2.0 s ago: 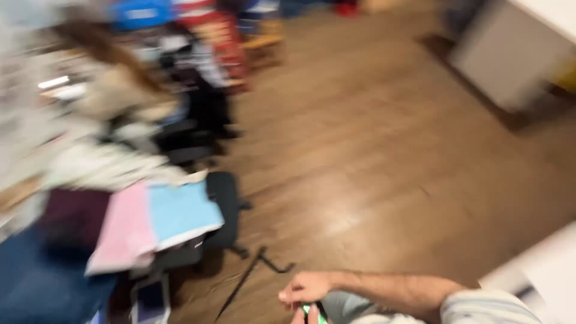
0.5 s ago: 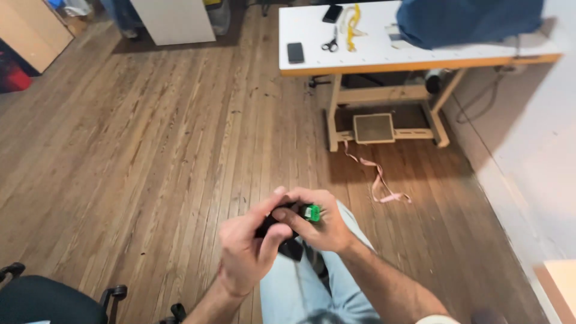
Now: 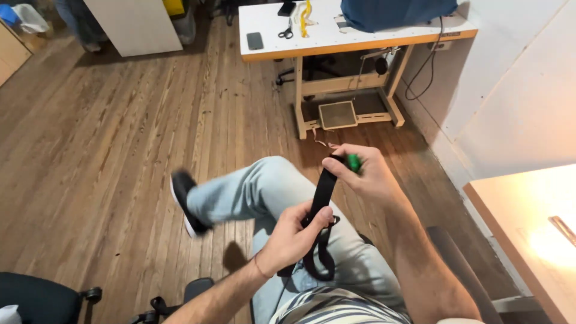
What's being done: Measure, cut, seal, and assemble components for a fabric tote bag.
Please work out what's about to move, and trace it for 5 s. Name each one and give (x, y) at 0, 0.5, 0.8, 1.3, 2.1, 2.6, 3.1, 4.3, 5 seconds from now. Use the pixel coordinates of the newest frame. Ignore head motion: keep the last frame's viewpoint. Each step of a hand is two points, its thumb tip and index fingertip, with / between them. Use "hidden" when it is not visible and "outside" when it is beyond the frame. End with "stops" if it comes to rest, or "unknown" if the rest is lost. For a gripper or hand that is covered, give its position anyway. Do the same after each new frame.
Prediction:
green lighter: (354, 163) (354, 191) (344, 187) (343, 177) (337, 197) (341, 209) (340, 217) (342, 219) (344, 219)
black webbing strap: (320, 205) (314, 226) (312, 241) (297, 242) (294, 239) (298, 245) (303, 244) stops
left hand: (328, 216)/(328, 224) (327, 206)/(328, 205) (319, 197)/(321, 200) (304, 190)/(306, 191) (308, 196)/(311, 195) (314, 200)/(311, 205) (321, 205)/(318, 212) (324, 208)/(321, 215) (326, 210)/(323, 216)
right hand: (331, 163)/(334, 167) (335, 195)/(334, 200) (337, 193)/(330, 188) (340, 184)/(336, 179) (338, 184)/(337, 206) (339, 197)/(342, 218) (341, 209)/(340, 226) (340, 213)/(345, 229) (339, 213)/(345, 228)

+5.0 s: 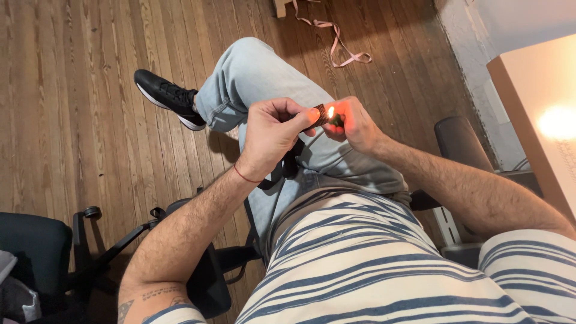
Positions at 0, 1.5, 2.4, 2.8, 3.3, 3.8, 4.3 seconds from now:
green lighter: (337, 120) (347, 92) (402, 41) (465, 17) (386, 69) (358, 109) (480, 6)
black webbing strap: (288, 162) (308, 139) (327, 124) (331, 103) (320, 108) (326, 126) (363, 69)
left hand: (313, 112)/(310, 121) (312, 106)/(316, 102) (336, 155)/(336, 156) (330, 142)/(318, 146) (318, 127)/(315, 132) (316, 116)/(317, 137) (313, 130)/(303, 133)
right hand: (330, 114)/(337, 131) (327, 99)/(329, 103) (381, 39)/(384, 45) (452, 2)/(454, 13) (369, 70)/(363, 71) (348, 127)/(343, 131) outside/(470, 4)

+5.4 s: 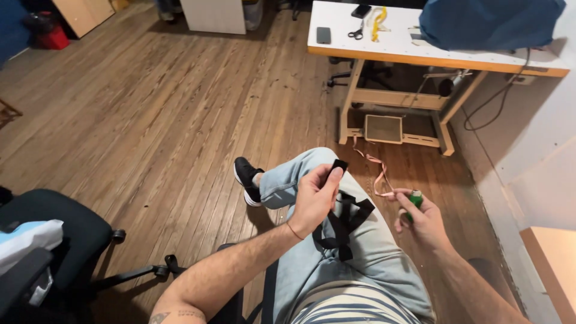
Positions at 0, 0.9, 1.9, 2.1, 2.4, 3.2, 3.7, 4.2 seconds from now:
green lighter: (412, 204) (380, 226) (378, 234) (378, 233) (379, 230) (377, 231) (399, 200) (417, 206)
black webbing strap: (340, 219) (343, 241) (362, 215) (364, 215) (365, 217) (365, 216) (369, 209) (331, 229)
left hand: (337, 172)/(342, 180) (359, 207)/(360, 202) (358, 218)/(354, 222) (359, 219)/(355, 223) (361, 220)/(355, 225) (361, 221)/(354, 225) (364, 215)/(360, 214) (337, 181)/(336, 180)
right hand: (400, 198)/(393, 194) (383, 208)/(381, 234) (375, 226)/(381, 246) (376, 225)/(383, 245) (382, 216)/(382, 243) (379, 220)/(380, 244) (413, 188)/(396, 209) (396, 194)/(395, 209)

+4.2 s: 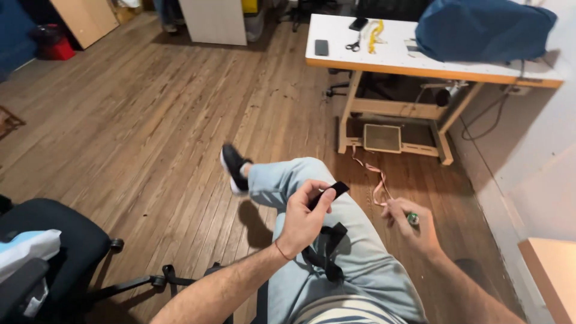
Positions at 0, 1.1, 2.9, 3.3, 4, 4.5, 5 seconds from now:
green lighter: (412, 219) (293, 63) (206, 0) (181, 9) (205, 35) (199, 9) (211, 26)
black webbing strap: (326, 241) (227, 98) outside (161, 16) (130, 5) (170, 13) (154, 5)
left hand: (332, 193)/(331, 192) (245, 67)/(247, 71) outside (162, 4)/outside outside (155, 6)/(156, 4) outside
right hand: (391, 206)/(391, 221) (287, 57)/(286, 65) (196, 11)/(197, 9) (173, 7)/(183, 12) (191, 41)/(202, 43) (189, 15)/(195, 18) (200, 31)/(212, 27)

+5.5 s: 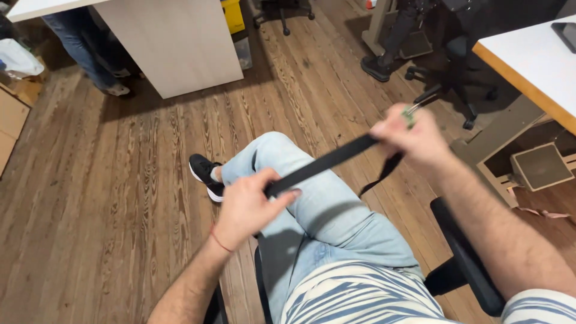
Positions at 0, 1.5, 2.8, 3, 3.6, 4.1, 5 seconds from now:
green lighter: (409, 117) (404, 116) (362, 154) (342, 169) (337, 180) (329, 182) (330, 197)
black webbing strap: (324, 163) (323, 149) (296, 158) (278, 163) (300, 217) (297, 221) (296, 219)
left hand: (293, 192)/(276, 184) (261, 171)/(252, 172) (263, 164)/(258, 161) (233, 144)/(226, 146) (278, 163)/(284, 164) (295, 181)/(296, 174) (300, 186)/(307, 183)
right hand: (377, 129)/(398, 131) (385, 114)/(405, 128) (338, 163)/(357, 164) (325, 177)/(332, 177) (332, 156)/(330, 163) (329, 161)/(330, 187) (329, 185)/(323, 203)

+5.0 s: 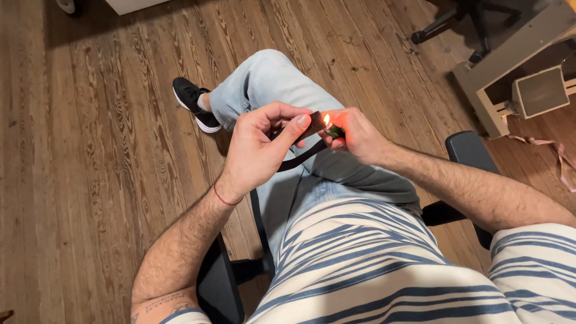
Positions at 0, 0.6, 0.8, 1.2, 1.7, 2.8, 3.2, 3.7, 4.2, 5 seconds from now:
green lighter: (334, 131) (337, 136) (337, 135) (338, 132) (336, 128) (339, 132) (354, 113) (359, 105) (360, 96) (378, 96)
black webbing strap: (299, 159) (302, 160) (302, 158) (304, 160) (304, 160) (305, 159) (305, 159) (301, 146) (300, 149) (327, 144)
left hand: (304, 121)/(310, 116) (306, 122)/(312, 118) (306, 120)/(312, 118) (310, 125)/(315, 123) (311, 128)/(316, 127) (312, 128)/(317, 127) (301, 113)/(306, 107) (303, 111)/(293, 101) (304, 110)/(309, 103) (322, 141)/(323, 131)
right hand: (333, 117)/(326, 138) (334, 121)/(326, 140) (334, 124)/(331, 142) (334, 121)/(334, 139) (335, 118)/(334, 138) (333, 128)/(338, 136) (362, 100)/(343, 126) (327, 112)/(323, 101) (336, 105)/(332, 98) (384, 107)/(359, 99)

